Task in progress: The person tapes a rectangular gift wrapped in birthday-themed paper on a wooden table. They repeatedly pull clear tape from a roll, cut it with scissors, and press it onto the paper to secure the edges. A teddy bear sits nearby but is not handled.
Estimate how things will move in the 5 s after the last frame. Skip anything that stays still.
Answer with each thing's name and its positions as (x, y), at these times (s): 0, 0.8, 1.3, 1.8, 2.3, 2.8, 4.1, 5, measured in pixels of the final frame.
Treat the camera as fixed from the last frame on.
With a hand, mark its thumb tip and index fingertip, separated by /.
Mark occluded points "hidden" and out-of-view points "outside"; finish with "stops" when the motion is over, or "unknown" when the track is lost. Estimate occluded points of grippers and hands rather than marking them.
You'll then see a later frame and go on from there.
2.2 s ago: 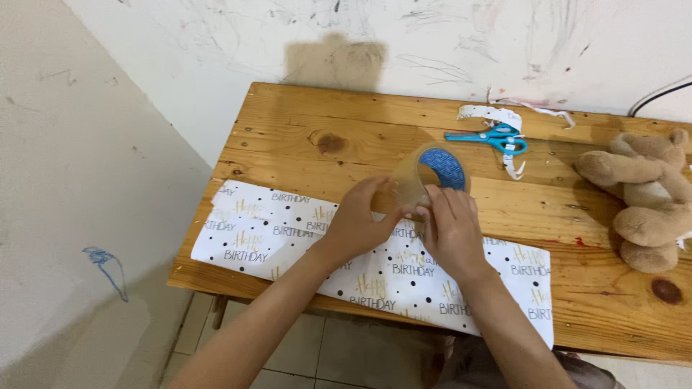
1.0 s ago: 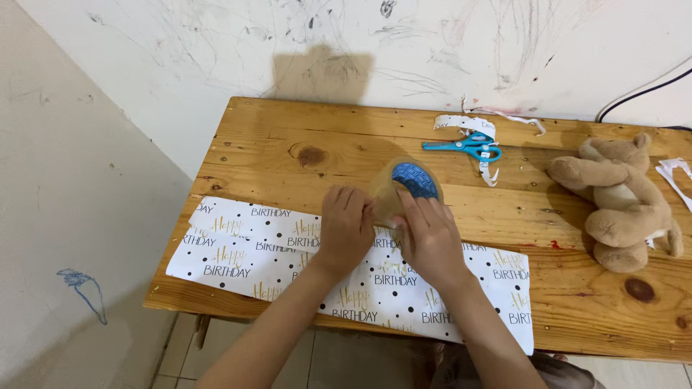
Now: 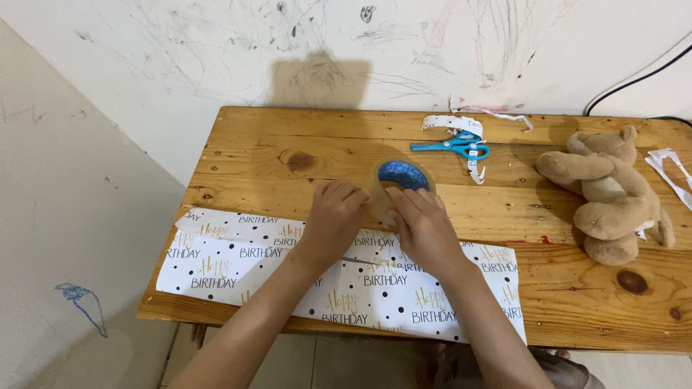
roll of clear tape with blue core: (400, 187) (405, 189) (403, 183) (403, 180) (400, 184) (400, 184) (407, 202) (410, 208)
blue scissors: (452, 146) (452, 146) (452, 146) (452, 146) (452, 146) (449, 150) (386, 174) (389, 174)
left hand: (368, 203)/(367, 197) (340, 176)/(349, 178) (362, 178)/(359, 182) (357, 174)/(357, 178) (352, 178)/(349, 184) (367, 189)/(358, 192) (366, 182)/(368, 180) (369, 182)/(372, 182)
right hand: (394, 213)/(389, 191) (399, 212)/(393, 191) (396, 207)/(394, 186) (394, 198)/(392, 178) (424, 172)/(420, 146) (475, 167)/(473, 167) (420, 172)/(413, 158) (419, 163)/(427, 155)

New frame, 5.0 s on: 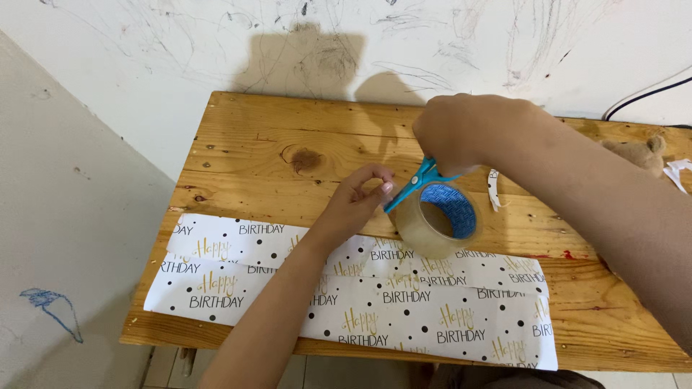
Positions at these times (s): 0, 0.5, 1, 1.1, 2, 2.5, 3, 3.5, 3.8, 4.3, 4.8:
roll of clear tape with blue core: (438, 218) (439, 225) (440, 221) (440, 221) (442, 222) (430, 204) (424, 192) stops
blue scissors: (417, 180) (415, 188) (427, 111) (396, 132) (529, 140) (515, 153) (529, 143) (541, 130) (541, 120) (526, 133) (506, 123)
left hand: (390, 186)/(392, 186) (376, 177)/(379, 178) (371, 167)/(375, 159) (377, 172)/(381, 166) (424, 265)/(430, 209) (422, 243)/(413, 197) (419, 231)/(396, 175) (411, 225)/(388, 174) (382, 184)/(384, 176) (386, 187)/(386, 180) (386, 188)/(387, 184)
right hand: (453, 171)/(462, 162) (457, 180)/(454, 171) (420, 142)/(424, 137) (400, 160)/(397, 152) (542, 167)/(548, 153) (532, 172)/(538, 162) (543, 164)/(559, 168) (557, 155)/(570, 142) (543, 148)/(564, 143) (540, 153)/(553, 145) (509, 150)/(516, 136)

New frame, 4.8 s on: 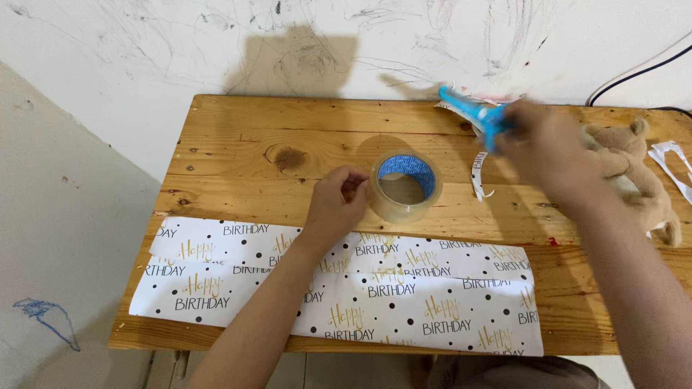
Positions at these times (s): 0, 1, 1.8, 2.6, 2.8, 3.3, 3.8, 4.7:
roll of clear tape with blue core: (405, 185) (404, 177) (389, 201) (398, 153) (405, 181) (394, 199) (392, 168) (412, 164)
blue scissors: (482, 116) (412, 134) (399, 135) (412, 66) (470, 112) (395, 221) (397, 134) (402, 238)
left hand: (368, 184)/(369, 180) (361, 179)/(363, 180) (353, 179)/(349, 180) (338, 168)/(348, 169) (341, 167)/(350, 167) (342, 163)/(342, 165) (334, 172)/(338, 170) (359, 176)/(358, 179)
right hand: (488, 142)/(494, 128) (418, 157)/(419, 152) (402, 160)/(405, 144) (413, 93)/(422, 90) (445, 134)/(453, 137) (399, 234)/(411, 205) (416, 164)/(409, 130) (414, 244)/(410, 276)

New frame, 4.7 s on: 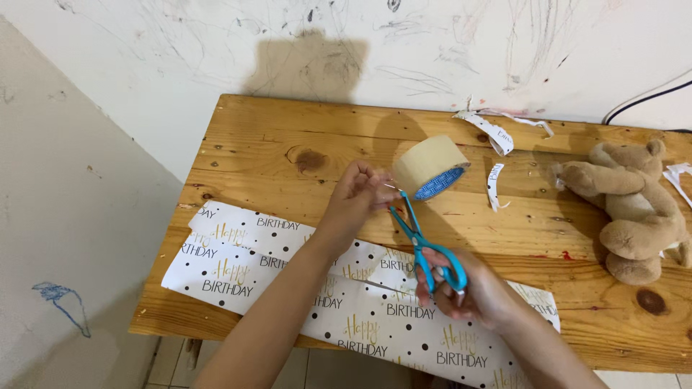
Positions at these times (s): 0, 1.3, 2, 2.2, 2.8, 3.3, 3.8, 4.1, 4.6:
blue scissors: (418, 240) (401, 213) (399, 210) (399, 211) (396, 206) (395, 208) (391, 199) (389, 200) (432, 228)
left hand: (377, 177)/(376, 180) (370, 170)/(378, 177) (378, 176)/(374, 176) (377, 177)/(375, 176) (372, 178)/(372, 177) (370, 177)/(373, 179) (369, 179)/(369, 179) (364, 183)/(369, 185) (348, 174)/(355, 188)
right hand: (431, 246)/(426, 278) (406, 226)/(406, 248) (410, 215)/(406, 246) (413, 213)/(406, 248) (405, 212)/(401, 240) (401, 217)/(400, 242) (398, 203)/(399, 230) (393, 207)/(398, 232) (445, 238)/(438, 257)

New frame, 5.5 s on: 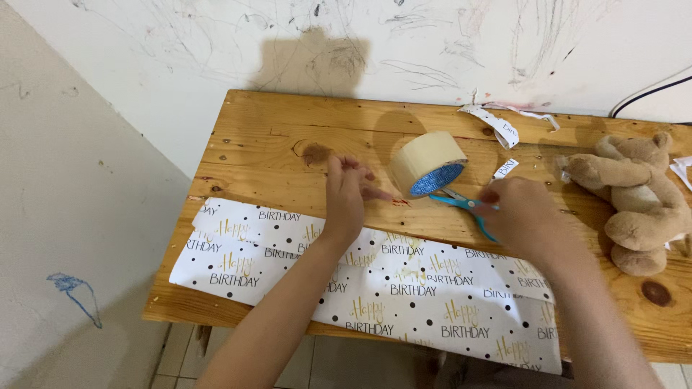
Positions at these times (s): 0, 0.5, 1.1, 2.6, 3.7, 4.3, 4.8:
folded birthday wrapping paper: (365, 281) (365, 281) (365, 281) (359, 281) (365, 277) (354, 274) (349, 270)
small piece of clear tape: (368, 182) (367, 180) (340, 189) (364, 235) (222, 212) (207, 230) (203, 223)
left hand: (358, 170)/(356, 165) (349, 171)/(361, 163) (327, 190)/(343, 180) (337, 295)/(315, 238) (251, 265)/(228, 235) (227, 275)/(176, 207) (222, 276)/(177, 210)
right hand: (478, 216)/(481, 206) (372, 181)/(371, 179) (352, 187)/(352, 183) (381, 277)/(370, 224) (225, 209)/(230, 215) (218, 228)/(229, 234) (213, 221)/(223, 226)

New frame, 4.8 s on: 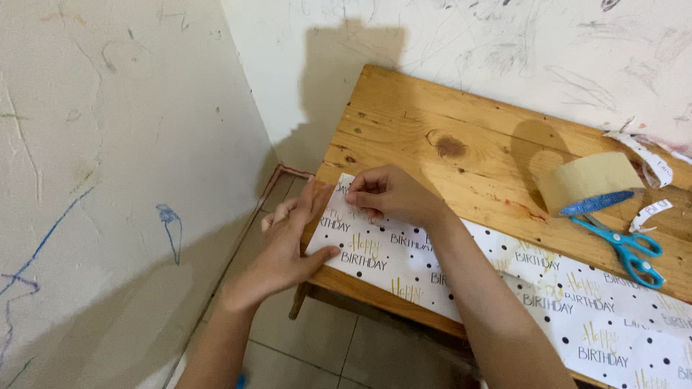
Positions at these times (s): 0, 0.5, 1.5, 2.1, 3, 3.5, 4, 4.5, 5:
blue scissors: (617, 239) (617, 239) (617, 239) (617, 239) (617, 239) (617, 239) (617, 239) (602, 250) (650, 291)
small piece of clear tape: (345, 199) (343, 207) (340, 206) (342, 210) (354, 217) hidden hidden hidden hidden
left hand: (339, 256)/(309, 179) (341, 258)/(324, 168) (337, 261)/(323, 167) (340, 261)/(324, 164) (341, 251)/(352, 214) (336, 253)/(361, 228) (515, 196)/(508, 211) (521, 201)/(520, 205) (528, 191)/(529, 197)
right hand: (346, 199)/(352, 206) (346, 211)/(353, 218) (340, 208)/(355, 216) (340, 212)/(358, 214) (372, 233)/(394, 225) (385, 239)/(392, 226) (663, 271)/(662, 255) (623, 280)/(628, 262) (658, 308)/(636, 311)

